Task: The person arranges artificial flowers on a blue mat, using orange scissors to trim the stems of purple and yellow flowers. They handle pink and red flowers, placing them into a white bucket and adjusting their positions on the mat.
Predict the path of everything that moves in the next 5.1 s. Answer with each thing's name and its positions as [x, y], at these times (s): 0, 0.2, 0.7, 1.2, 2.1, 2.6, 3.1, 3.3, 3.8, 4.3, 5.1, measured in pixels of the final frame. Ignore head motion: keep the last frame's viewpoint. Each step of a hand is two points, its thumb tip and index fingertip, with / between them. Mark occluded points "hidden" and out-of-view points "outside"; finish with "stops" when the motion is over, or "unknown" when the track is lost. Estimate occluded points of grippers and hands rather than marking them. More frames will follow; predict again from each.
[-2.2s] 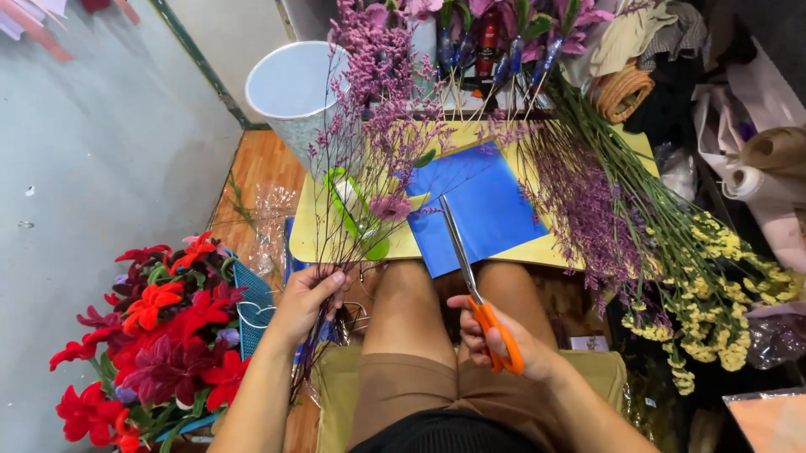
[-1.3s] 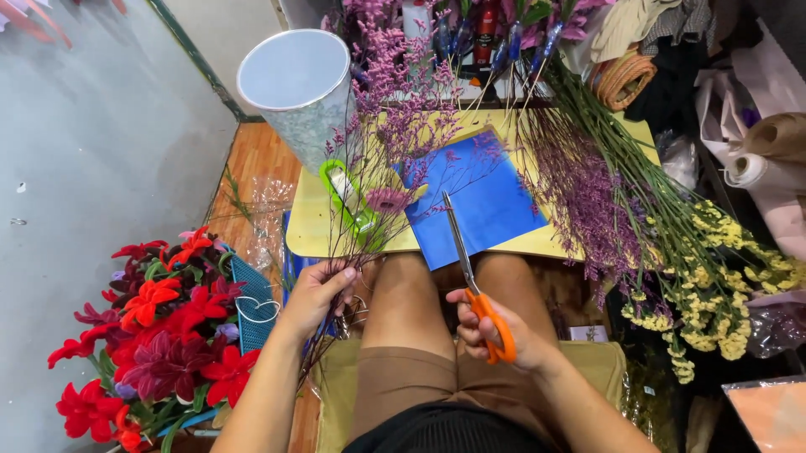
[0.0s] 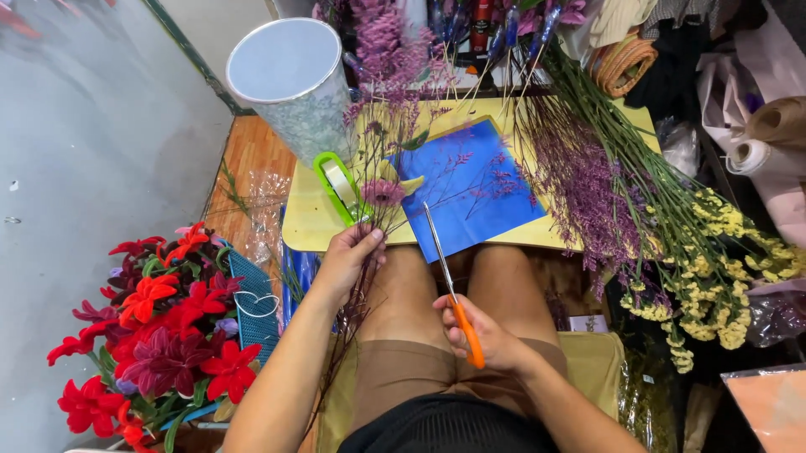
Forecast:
orange-handled scissors: [455, 297] [454, 296] [451, 298] [451, 283] [462, 289] [461, 295] [453, 295] [447, 284] [459, 261] [462, 254] [469, 259]
long purple flower branch: [382, 164] [380, 163] [394, 159] [405, 150] [401, 147] [402, 145] [389, 148] [394, 148] [394, 143] [407, 139] [396, 138]
left hand: [381, 233]/[380, 239] [384, 233]/[380, 236] [401, 232]/[394, 236] [407, 213]/[406, 219] [410, 219]/[409, 216] [413, 219]/[407, 217] [413, 219]/[403, 215] [417, 220]/[408, 215] [416, 207]/[408, 204] [409, 210]/[402, 199] [410, 200]/[412, 193]
right hand: [450, 333]/[438, 309] [447, 333]/[438, 311] [460, 320]/[431, 312] [435, 319]/[437, 297] [439, 328]/[470, 313] [441, 333]/[470, 319] [435, 326]/[451, 311] [432, 310]/[442, 302] [437, 286]/[451, 275] [440, 296]/[455, 272] [447, 289]/[456, 277]

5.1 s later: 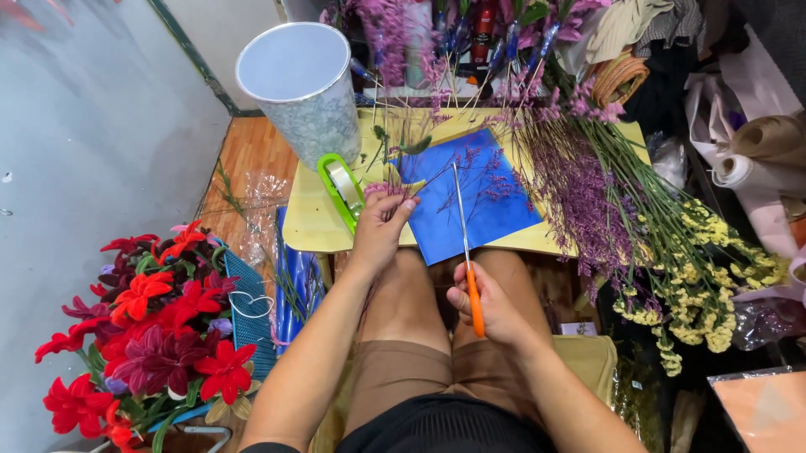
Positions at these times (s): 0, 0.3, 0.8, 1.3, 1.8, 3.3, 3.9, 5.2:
orange-handled scissors: [467, 260] [471, 256] [467, 261] [450, 278] [450, 281] [457, 275] stops
long purple flower branch: [401, 141] [403, 142] [398, 138] [402, 140] [404, 137] [401, 123] [416, 126] [460, 131]
left hand: [412, 202]/[414, 195] [418, 210]/[419, 200] [408, 200]/[415, 195] [415, 204]/[418, 195] [413, 203]/[418, 200] [402, 183]/[402, 161] [421, 204]/[417, 188] [426, 211]/[425, 206]
right hand: [446, 289]/[455, 278] [460, 273]/[456, 273] [447, 288]/[455, 281] [439, 310]/[439, 300] [434, 311]/[442, 303] [432, 317]/[448, 291] [432, 304]/[459, 289] [430, 303]/[464, 295]

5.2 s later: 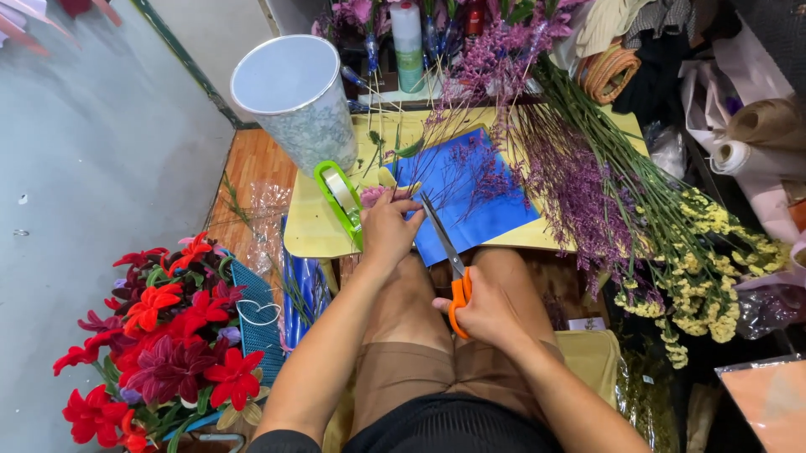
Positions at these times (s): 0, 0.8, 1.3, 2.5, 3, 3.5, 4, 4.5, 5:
orange-handled scissors: [456, 269] [454, 266] [486, 246] [489, 207] stops
long purple flower branch: [453, 132] [447, 150] [410, 117] [425, 103] [606, 375] [784, 311] [755, 273] [675, 225] [665, 216]
left hand: [424, 212]/[423, 208] [419, 217]/[416, 215] [392, 196]/[390, 199] [446, 159]/[450, 166] [545, 379]/[557, 358] [478, 304]/[476, 292] [376, 283]/[378, 282] [373, 288]/[373, 290] [373, 285]/[373, 290]
right hand: [430, 304]/[463, 294] [430, 293]/[455, 289] [460, 275]/[486, 277] [470, 221]/[488, 200] [602, 353]/[595, 338] [802, 374]/[801, 353] [781, 295]/[782, 297] [707, 211]/[706, 216] [707, 227]/[707, 228]

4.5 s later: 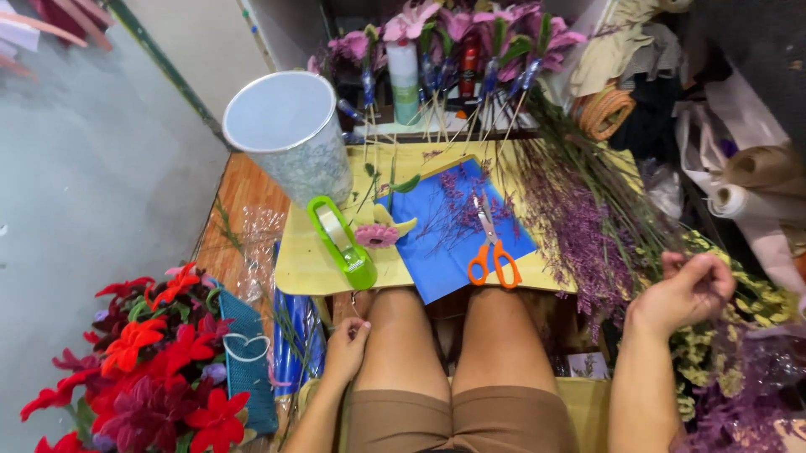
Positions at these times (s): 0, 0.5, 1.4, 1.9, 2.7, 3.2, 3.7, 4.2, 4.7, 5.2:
orange-handled scissors: [491, 244] [491, 244] [491, 244] [491, 244] [491, 244] [491, 244] [509, 239] [509, 232] stops
long purple flower branch: [680, 277] [672, 266] [669, 256] [643, 253] [622, 273] stops
left hand: [366, 324]/[366, 325] [365, 321]/[365, 326] [364, 321]/[365, 326] [364, 322]/[365, 327] [422, 331]/[421, 325] [434, 299]/[434, 298] [428, 292]/[428, 293] [428, 271]/[424, 270] [420, 302]/[411, 300] [437, 279]/[436, 263]
right hand: [709, 256]/[709, 261] [709, 272]/[710, 273] [708, 269]/[709, 269] [651, 246]/[653, 246] [554, 249]/[594, 244] [424, 262]/[431, 228] [448, 259]/[452, 232] [453, 253]/[456, 231] [460, 247]/[467, 215] [507, 263]/[519, 234]

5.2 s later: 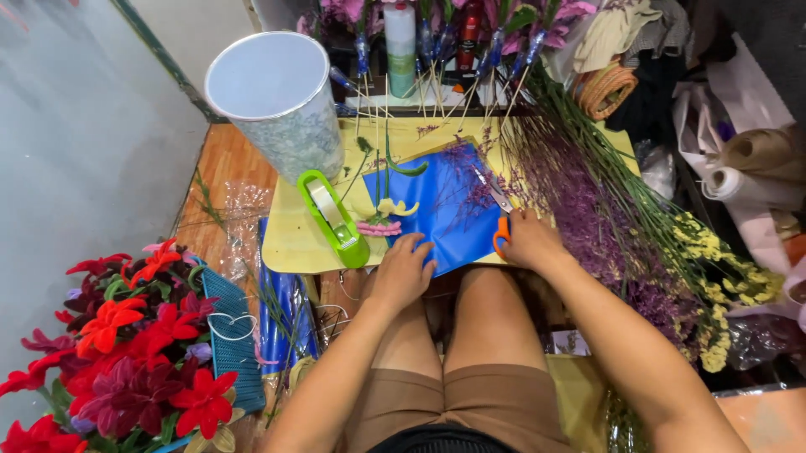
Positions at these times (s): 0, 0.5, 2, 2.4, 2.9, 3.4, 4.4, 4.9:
orange-handled scissors: [505, 211] [514, 189] [665, 167] [682, 169] [673, 165] [662, 177] [627, 184] [637, 222]
pink handmade flower: [379, 228] [378, 210] [394, 222] [392, 226] [390, 221] [408, 218] [425, 225] [425, 225]
yellow handmade lily with green leaf: [395, 206] [395, 206] [395, 206] [395, 206] [395, 206] [409, 188] stops
stem of small yellow blossoms: hidden hidden [665, 244] [665, 244] [665, 244] [678, 243] [632, 240] [589, 237]
left hand: [434, 261]/[433, 245] [424, 232]/[420, 224] [417, 249]/[413, 248] [408, 234]/[407, 228] [411, 222]/[402, 206] [383, 177]/[389, 169] [552, 200]/[544, 185] [544, 216]/[546, 217]
right hand: [503, 245]/[515, 216] [514, 206]/[527, 179] [660, 192]/[673, 188] [682, 191]/[691, 179] [672, 196]/[687, 192] [646, 198]/[658, 198] [606, 188]/[593, 194] [656, 222]/[613, 244]

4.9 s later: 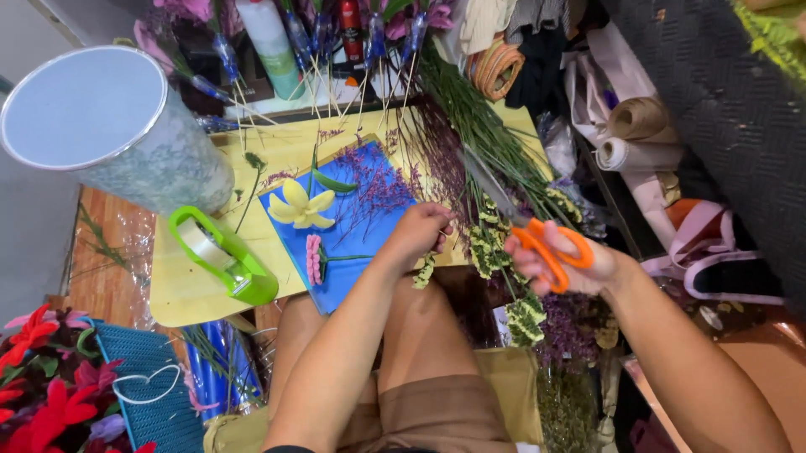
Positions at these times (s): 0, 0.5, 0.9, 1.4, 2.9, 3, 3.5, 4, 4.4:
orange-handled scissors: [525, 226] [513, 239] [511, 240] [524, 231] [525, 261] [519, 253] [504, 240] [532, 272] [514, 320]
stem of small yellow blossoms: [491, 239] [482, 244] [482, 243] [482, 243] [469, 246] [472, 246] [471, 249] [457, 255] [454, 258]
left hand: [449, 219]/[453, 218] [444, 219]/[447, 220] [467, 212]/[465, 208] [450, 201]/[449, 209] [466, 217]/[462, 215] [467, 215]/[463, 214] [468, 232]/[464, 232] [457, 241]/[446, 235] [454, 241]/[431, 233]
right hand: [545, 220]/[512, 245] [527, 227]/[508, 259] [519, 247]/[510, 263] [531, 222]/[518, 251] [554, 252]/[519, 283] [545, 244]/[512, 274] [513, 237]/[498, 256] [563, 274]/[525, 297] [539, 323]/[513, 348]

